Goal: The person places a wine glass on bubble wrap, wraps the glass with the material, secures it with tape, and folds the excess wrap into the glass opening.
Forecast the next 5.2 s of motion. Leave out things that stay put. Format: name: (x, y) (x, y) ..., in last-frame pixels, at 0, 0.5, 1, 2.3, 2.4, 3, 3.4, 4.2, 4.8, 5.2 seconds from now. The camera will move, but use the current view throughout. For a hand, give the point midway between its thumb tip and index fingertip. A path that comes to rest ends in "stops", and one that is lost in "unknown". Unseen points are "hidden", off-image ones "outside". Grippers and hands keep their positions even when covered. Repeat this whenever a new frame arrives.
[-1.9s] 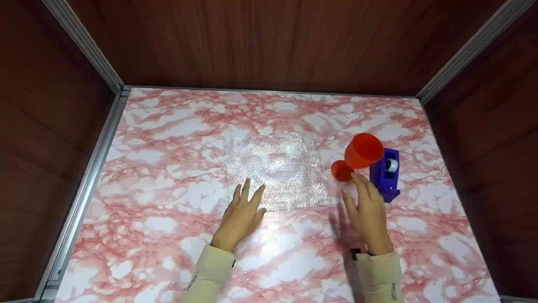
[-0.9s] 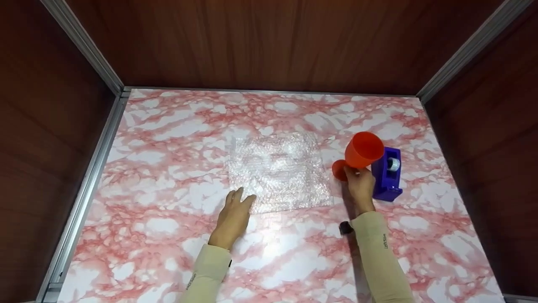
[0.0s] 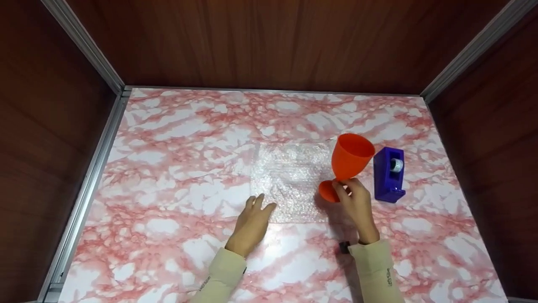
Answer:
orange plastic wine glass: (346, 166) (321, 170) (278, 177) (271, 176) (271, 176) (266, 175) (270, 177) (276, 179) (279, 179) (281, 180)
left hand: (274, 206) (280, 209) (262, 197) (272, 170) (272, 170) (267, 168) (269, 167) (269, 165) (277, 169) (282, 170)
right hand: (340, 180) (317, 191) (280, 197) (274, 191) (276, 186) (281, 174) (284, 174) (290, 173) stops

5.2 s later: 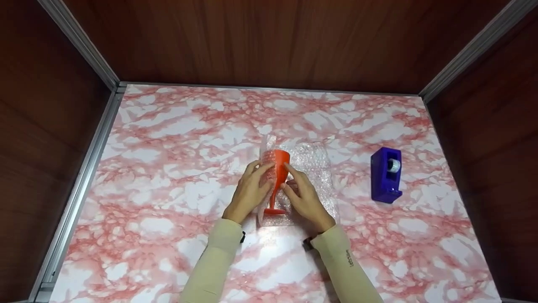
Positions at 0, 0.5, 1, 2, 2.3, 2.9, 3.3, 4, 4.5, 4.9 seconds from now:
right hand: (287, 173) (283, 175) (288, 175) (292, 175) (295, 175) stops

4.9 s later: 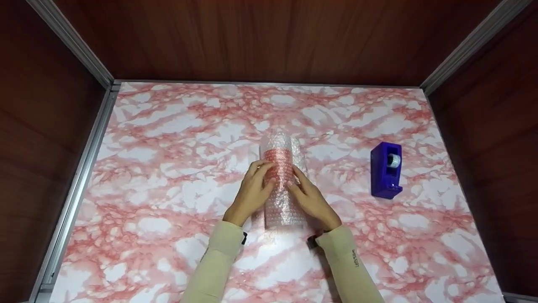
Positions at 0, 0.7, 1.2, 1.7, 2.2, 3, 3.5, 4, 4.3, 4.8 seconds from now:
orange plastic wine glass: (280, 178) (275, 177) (278, 178) (282, 178) (285, 178) (285, 179) (290, 181) (289, 185) stops
clear bubble wrap sheet: (282, 180) (276, 180) (279, 179) (282, 179) (286, 178) (286, 181) (291, 184) (290, 188) stops
left hand: (280, 168) (276, 166) (277, 166) (285, 167) (293, 167) (292, 169) (289, 171) (284, 176) (282, 173) (296, 168)
right hand: (294, 169) (291, 173) (294, 171) (298, 172) (302, 170) (312, 168) (309, 171) (302, 177) (297, 180) (294, 178)

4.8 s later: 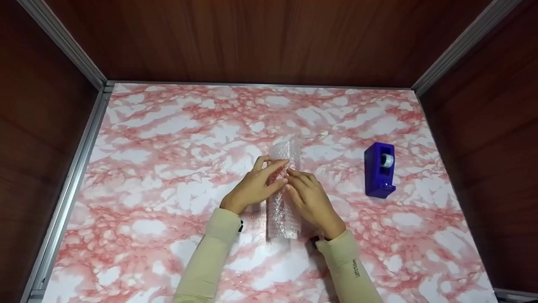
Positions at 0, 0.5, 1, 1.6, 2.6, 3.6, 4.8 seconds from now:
strip of clear tape: hidden hidden hidden (389, 174) (389, 190) (389, 192) (331, 179)
right hand: (289, 178) (294, 179) (382, 166) (394, 175) (398, 185) (392, 189) (341, 177)

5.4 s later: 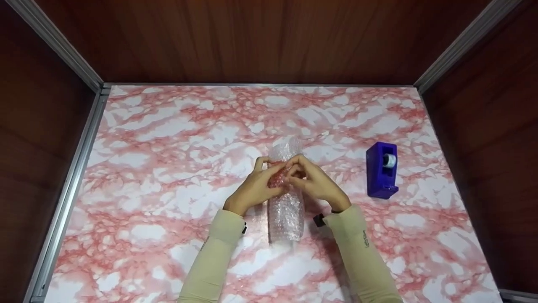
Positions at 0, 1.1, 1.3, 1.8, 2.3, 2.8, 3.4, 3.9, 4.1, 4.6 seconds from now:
orange plastic wine glass: (285, 188) (284, 187) (285, 186) (284, 186) (292, 170) (298, 169) (298, 170) (293, 175) stops
clear bubble wrap sheet: (286, 191) (285, 190) (285, 190) (285, 190) (292, 172) stops
left hand: (292, 172) (289, 172) (283, 166) (282, 172) (287, 160) (288, 168) (290, 170) (292, 173) (292, 173) (293, 178)
right hand: (292, 172) (297, 170) (296, 168) (292, 172) (301, 164) (305, 171) (314, 175) (306, 179) stops

